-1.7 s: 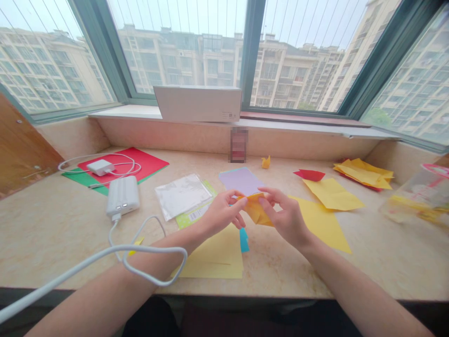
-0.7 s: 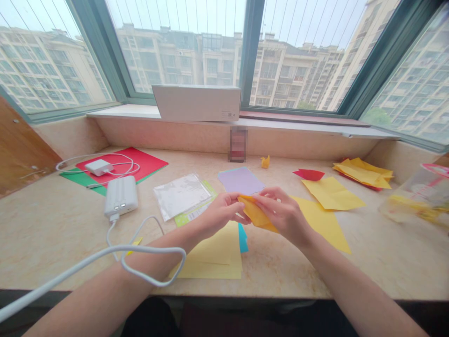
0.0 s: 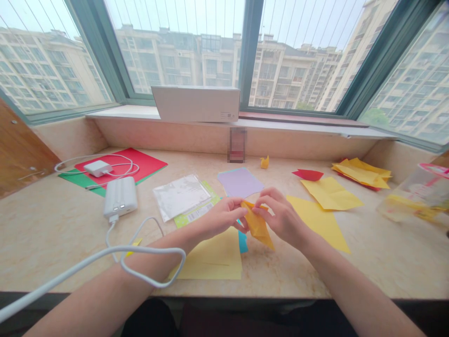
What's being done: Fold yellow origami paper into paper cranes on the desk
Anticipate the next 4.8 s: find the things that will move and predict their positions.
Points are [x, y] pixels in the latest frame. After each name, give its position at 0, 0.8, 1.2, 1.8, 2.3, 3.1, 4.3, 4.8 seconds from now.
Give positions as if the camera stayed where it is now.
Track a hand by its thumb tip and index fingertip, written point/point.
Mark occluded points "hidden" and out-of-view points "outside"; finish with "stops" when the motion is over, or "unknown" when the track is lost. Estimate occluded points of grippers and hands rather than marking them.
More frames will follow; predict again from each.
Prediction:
partly folded yellow origami paper: [257, 225] [260, 215] [252, 205] stops
left hand: [253, 212]/[257, 217] [251, 200]/[258, 208] [245, 194]/[248, 199] [241, 200]/[248, 198] [239, 204]/[245, 199] [249, 205]/[257, 196] [242, 213]/[263, 196] [249, 206]/[255, 187]
right hand: [257, 208]/[255, 210] [265, 201]/[262, 205] [268, 199]/[266, 202] [258, 208]/[259, 196] [267, 202]/[256, 196] [267, 201]/[255, 196] [267, 214]/[255, 191] [264, 203]/[256, 197]

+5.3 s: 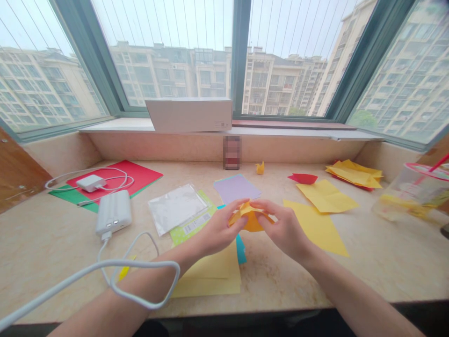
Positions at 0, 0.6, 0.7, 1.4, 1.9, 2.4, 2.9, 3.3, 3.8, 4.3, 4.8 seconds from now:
partly folded yellow origami paper: [250, 217] [252, 211] [252, 212] [253, 214] [253, 214] [256, 217] [248, 215] [247, 213] [246, 220] [238, 214] [245, 213]
left hand: [249, 219]/[252, 202] [249, 216]/[252, 202] [251, 219]/[254, 203] [247, 216]/[251, 204] [245, 213]/[250, 201] [248, 215]/[251, 205] [254, 222]/[247, 207] [250, 215]/[247, 198] [251, 220]/[254, 209] [239, 206]/[244, 200] [247, 217]/[247, 202]
right hand: [259, 215]/[249, 204] [266, 208]/[256, 201] [266, 208]/[257, 205] [261, 215]/[251, 202] [259, 213]/[253, 198] [262, 213]/[254, 206] [258, 215]/[260, 198] [259, 213]/[252, 205] [256, 214]/[248, 205] [253, 220]/[244, 204] [258, 213]/[247, 205]

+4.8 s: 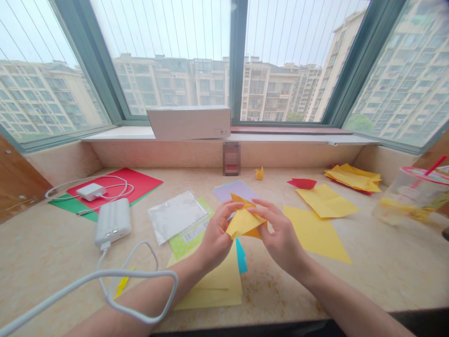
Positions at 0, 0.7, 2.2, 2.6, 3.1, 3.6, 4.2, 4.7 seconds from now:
partly folded yellow origami paper: [245, 220] [250, 223] [257, 232] [258, 230] [253, 231] [249, 229] [250, 231] [252, 231]
left hand: [248, 224]/[247, 208] [249, 228]/[253, 209] [244, 235]/[252, 236] [244, 236]/[245, 240] [244, 232]/[246, 237] [248, 242]/[251, 233] [239, 230]/[247, 222] [235, 219]/[243, 220]
right hand: [258, 220]/[247, 212] [258, 217]/[257, 214] [256, 232]/[248, 216] [268, 218]/[264, 213] [251, 229]/[257, 239] [248, 245]/[242, 243] [262, 229]/[253, 226] [259, 229]/[251, 227]

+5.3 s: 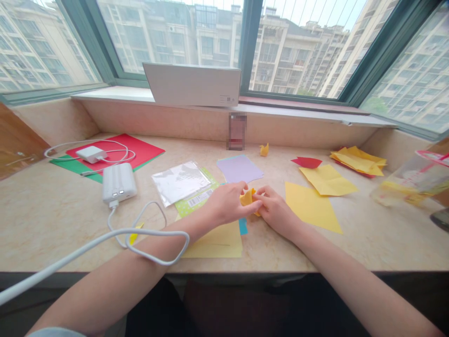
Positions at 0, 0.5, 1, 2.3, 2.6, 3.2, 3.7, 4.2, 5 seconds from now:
partly folded yellow origami paper: [249, 199] [247, 200] [258, 205] [269, 218] [257, 216] [250, 216] [252, 216] [257, 211] [258, 206]
left hand: [256, 202]/[247, 194] [239, 198]/[245, 194] [252, 205]/[256, 206] [262, 227]/[265, 221] [252, 216]/[251, 216] [245, 209]/[236, 211] [254, 217]/[250, 214] [257, 227]/[254, 227] [260, 236]/[257, 231]
right hand: [256, 203]/[248, 204] [258, 202]/[244, 193] [272, 206]/[256, 204] [289, 226]/[266, 220] [275, 232]/[259, 229] [258, 215]/[261, 213] [260, 216]/[256, 215] [260, 214]/[261, 208] [266, 217]/[257, 219]

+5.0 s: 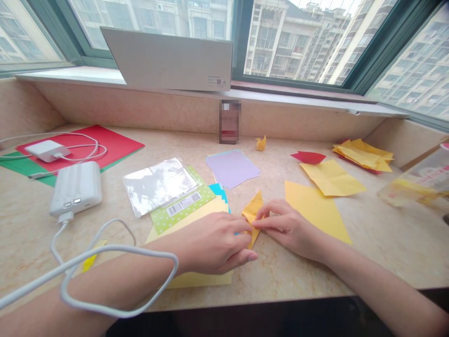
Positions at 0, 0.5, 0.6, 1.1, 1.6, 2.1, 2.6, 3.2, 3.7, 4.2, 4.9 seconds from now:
partly folded yellow origami paper: [253, 215] [253, 221] [253, 221] [253, 223] [251, 222] [260, 221] [266, 214] [251, 209] [252, 210] [253, 211] [253, 206]
left hand: [255, 258]/[252, 248] [251, 233]/[249, 231] [252, 232]/[249, 229] [252, 234]/[250, 225] [247, 233]/[249, 216] [254, 230]/[268, 212] [254, 223]/[251, 217] [264, 219]/[264, 201] [263, 219]/[268, 213] [261, 219]/[263, 220] [258, 207]/[264, 211]
right hand: [263, 227]/[252, 231] [260, 229]/[252, 226] [258, 227]/[254, 225] [264, 232]/[256, 220] [263, 227]/[252, 216] [262, 219]/[256, 215] [267, 209]/[259, 204] [263, 215]/[260, 203] [267, 215]/[261, 212] [269, 223]/[258, 218] [262, 207]/[267, 201]

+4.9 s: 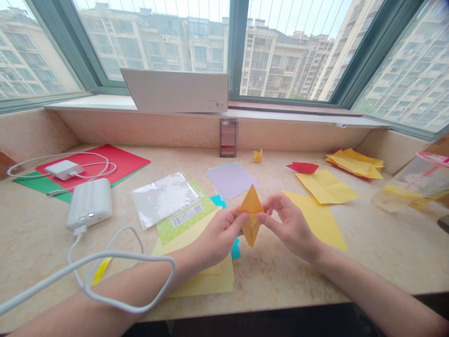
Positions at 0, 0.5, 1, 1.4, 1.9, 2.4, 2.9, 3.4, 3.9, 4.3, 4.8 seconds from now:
partly folded yellow origami paper: [251, 214] [252, 214] [256, 214] [254, 211] [254, 210] [253, 208] [249, 210] [247, 210] [243, 239] [247, 242] [244, 229]
left hand: [255, 215]/[262, 219] [260, 224]/[262, 210] [266, 234]/[265, 209] [258, 227]/[252, 203] [257, 226]/[255, 198] [253, 215]/[250, 197] [244, 205]/[251, 200] [243, 205]/[245, 201] [248, 234]/[250, 212] [246, 232]/[245, 240] [241, 230]/[244, 237]
right hand: [259, 215]/[264, 209] [262, 215]/[258, 213] [267, 210]/[269, 205] [265, 212]/[259, 204] [262, 213]/[255, 200] [262, 215]/[254, 207] [260, 218]/[258, 222] [268, 215]/[258, 211] [262, 238]/[245, 240] [251, 240]/[254, 242] [260, 230]/[255, 226]

